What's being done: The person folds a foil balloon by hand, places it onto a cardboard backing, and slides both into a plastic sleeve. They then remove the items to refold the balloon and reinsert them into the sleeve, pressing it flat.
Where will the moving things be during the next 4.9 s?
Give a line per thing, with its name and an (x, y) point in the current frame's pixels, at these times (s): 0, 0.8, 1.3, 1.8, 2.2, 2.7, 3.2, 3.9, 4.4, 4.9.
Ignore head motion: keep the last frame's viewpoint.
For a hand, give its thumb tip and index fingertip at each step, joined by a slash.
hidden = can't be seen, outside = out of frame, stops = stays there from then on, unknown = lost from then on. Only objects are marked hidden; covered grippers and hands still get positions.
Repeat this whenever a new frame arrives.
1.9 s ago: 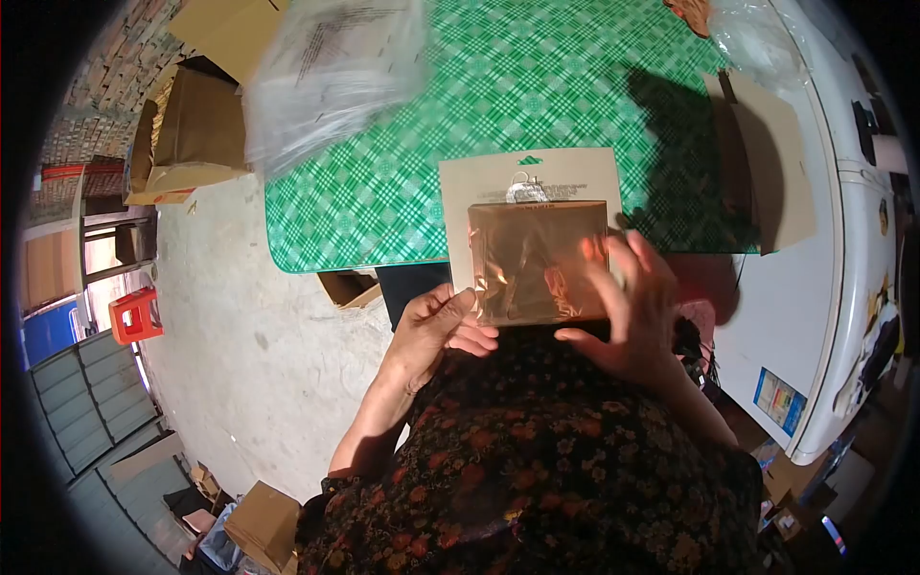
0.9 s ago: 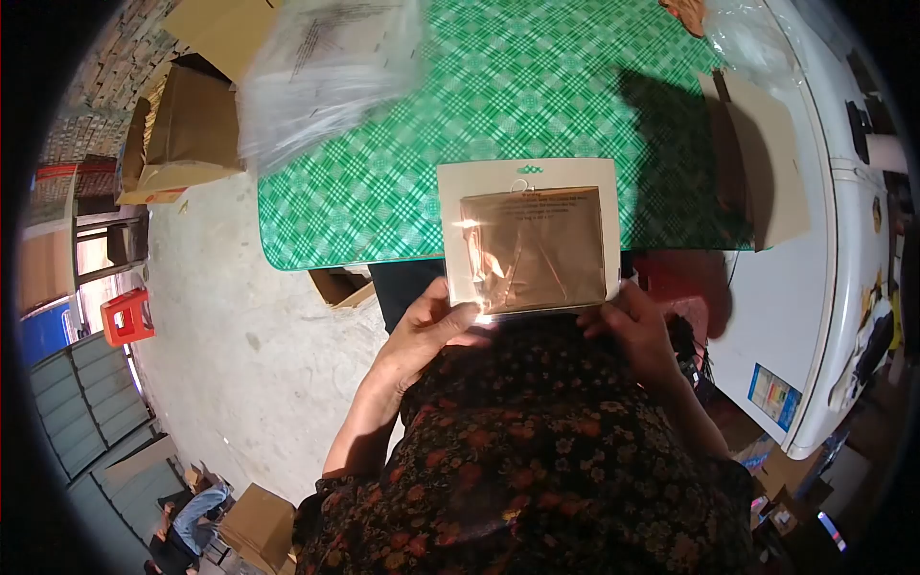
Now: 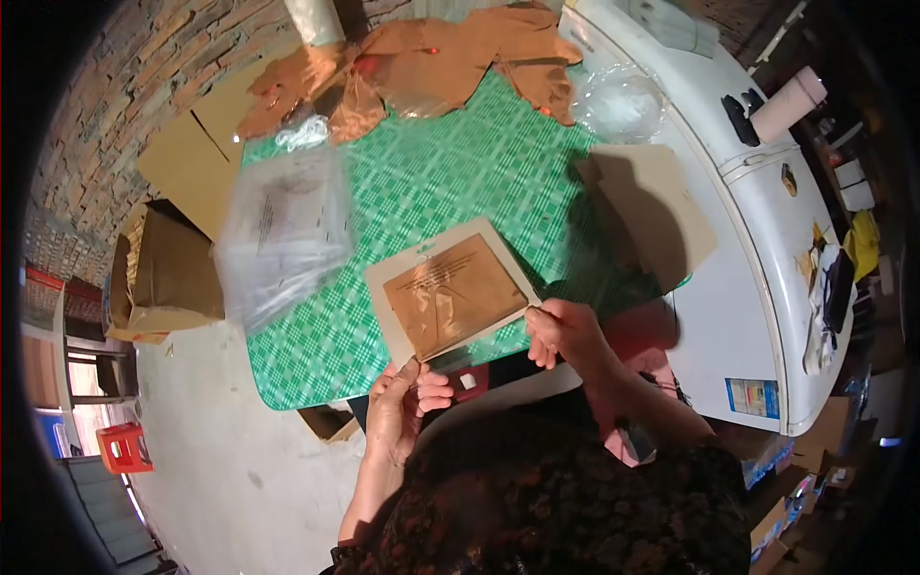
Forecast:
thin clear plastic straw: hidden hidden hidden (549, 353) (548, 341) (549, 345) (543, 339) (534, 333) (514, 301) (508, 298)
left hand: (408, 358)/(420, 364) (400, 355)/(414, 364) (407, 355)/(424, 366) (403, 363)/(427, 375) (407, 367)/(431, 382) (416, 386)/(396, 383) (476, 347)/(470, 313) (472, 336)/(471, 313) (473, 341)/(471, 316) (447, 349)/(433, 325)
right hand: (526, 314)/(529, 335) (609, 111)/(615, 110) (568, 320)/(578, 322) (564, 366)/(576, 370) (563, 358)/(573, 362) (564, 364)/(576, 367) (561, 360)/(571, 364) (555, 356)/(563, 365) (527, 327)/(536, 335) (534, 331)/(540, 315)

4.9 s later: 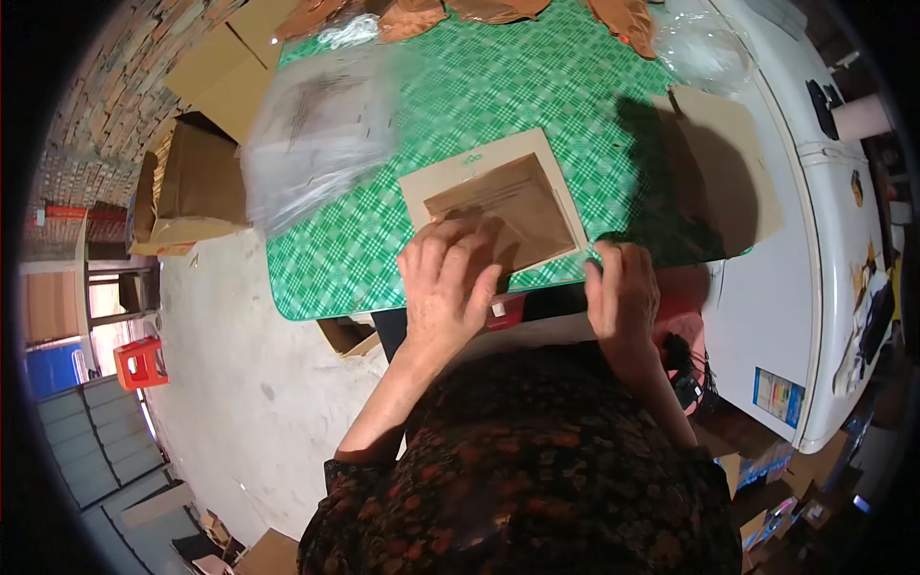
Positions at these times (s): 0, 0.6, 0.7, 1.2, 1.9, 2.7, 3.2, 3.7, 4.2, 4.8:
clear sleeve with cardboard backing and copper foil balloon: (493, 206) (508, 249) (510, 253) (510, 260) (507, 256) (501, 222) (499, 212) (498, 206) (495, 203) (505, 198)
left hand: (492, 268)/(480, 238) (433, 325)/(428, 310) (440, 317)/(446, 309) (461, 329)/(457, 313) (460, 324)/(465, 310) (442, 295)/(460, 307) (436, 211)/(434, 182) (471, 175)/(478, 149) (467, 171)/(473, 144) (507, 201)/(513, 158)
right hand: (589, 265)/(599, 249) (597, 321)/(601, 317) (598, 328)/(602, 320) (577, 320)/(572, 303) (576, 316)/(570, 318) (578, 281)/(588, 281) (514, 313)/(507, 287) (500, 321)/(493, 276) (484, 325)/(473, 275) (476, 321)/(466, 273)

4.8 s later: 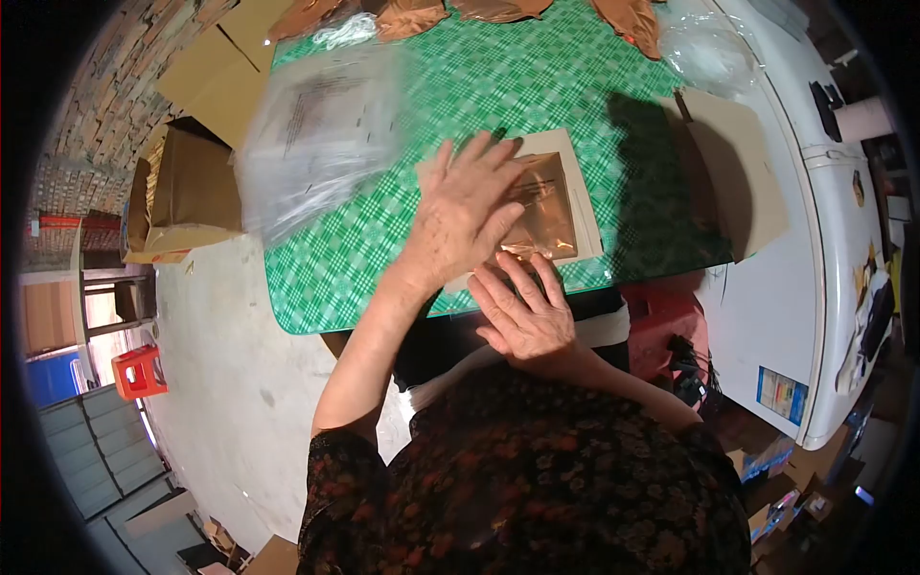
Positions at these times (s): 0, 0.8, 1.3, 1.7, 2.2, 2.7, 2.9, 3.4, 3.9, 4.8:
left hand: (518, 209)/(523, 165) (554, 233)/(551, 175) (554, 234)/(551, 175) (558, 244)/(561, 185) (559, 253)/(566, 190) (574, 262)/(576, 192) (574, 259)/(574, 192) (559, 250)/(573, 197) (560, 242)/(575, 197) (566, 244)/(583, 207)
right hand: (485, 331)/(475, 283) (533, 319)/(538, 273) (596, 265)/(600, 234) (587, 233)/(582, 207) (585, 230)/(579, 204) (583, 228)/(581, 202) (586, 228)/(582, 205) (581, 232)/(581, 206) (584, 232)/(584, 212) (621, 295)/(614, 271)

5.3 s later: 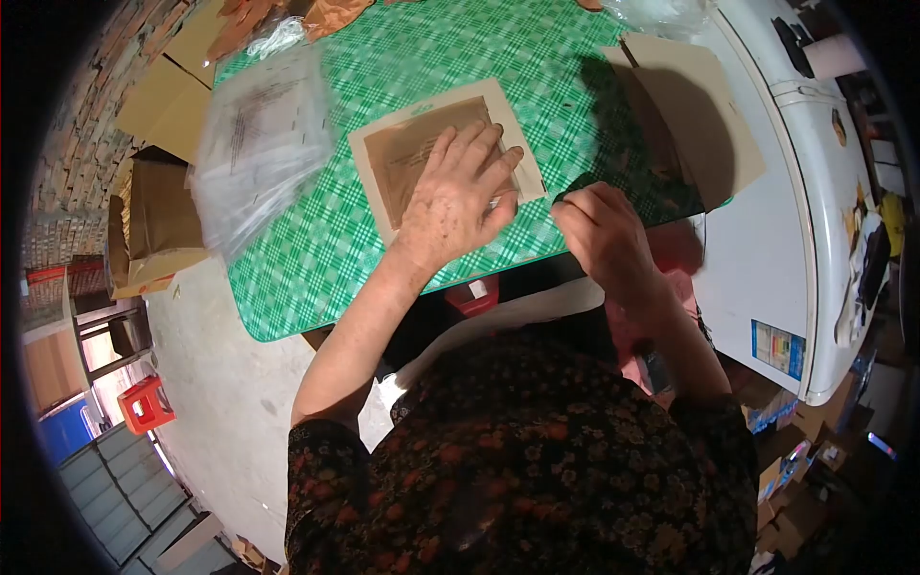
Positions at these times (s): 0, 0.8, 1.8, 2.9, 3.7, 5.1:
clear sleeve with cardboard backing and copper foil balloon: (447, 161) (445, 163) (447, 163) (446, 163) (442, 196) (413, 197)
left hand: (506, 192)/(519, 152) (504, 190)/(519, 151) (506, 192)/(518, 159) (437, 302)/(428, 245) (414, 294)/(410, 286) (385, 269)/(378, 245)
right hand: (569, 229)/(559, 210) (561, 217)/(566, 215) (559, 241)/(560, 238) (642, 273)/(640, 261) (565, 248)/(557, 239) (527, 174)/(527, 151)

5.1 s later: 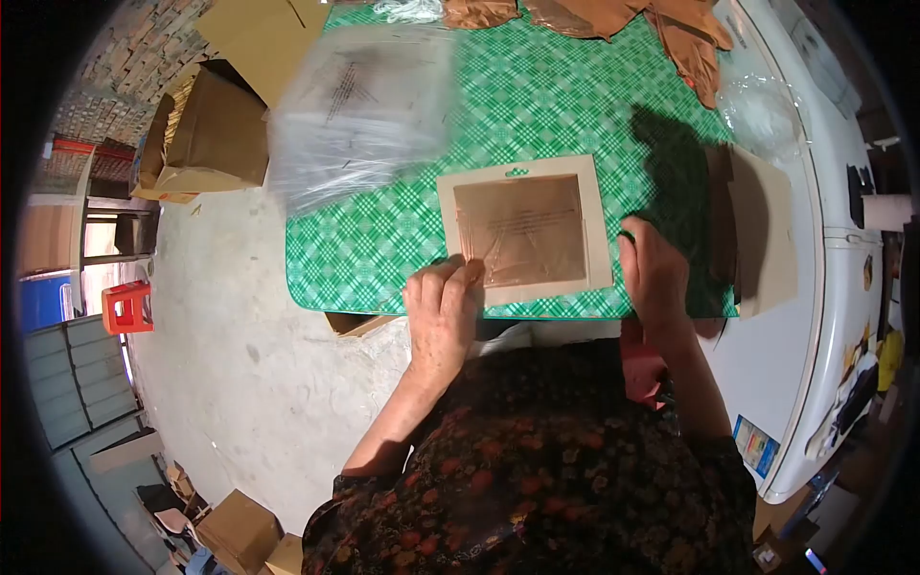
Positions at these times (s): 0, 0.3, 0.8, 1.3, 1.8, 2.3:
clear sleeve with cardboard backing and copper foil balloon: (523, 231) (490, 275) (485, 269) (504, 217) (419, 251) (421, 228)
left hand: (465, 283)/(473, 262) (431, 326)/(412, 316) (416, 320)/(413, 307) (426, 273)/(422, 262) (358, 282)/(376, 286) (356, 292)/(365, 266)
right hand: (616, 242)/(625, 225) (562, 245)/(562, 202) (582, 214)/(580, 200) (580, 185)/(575, 182) (500, 200)/(524, 221) (498, 180)/(492, 180)

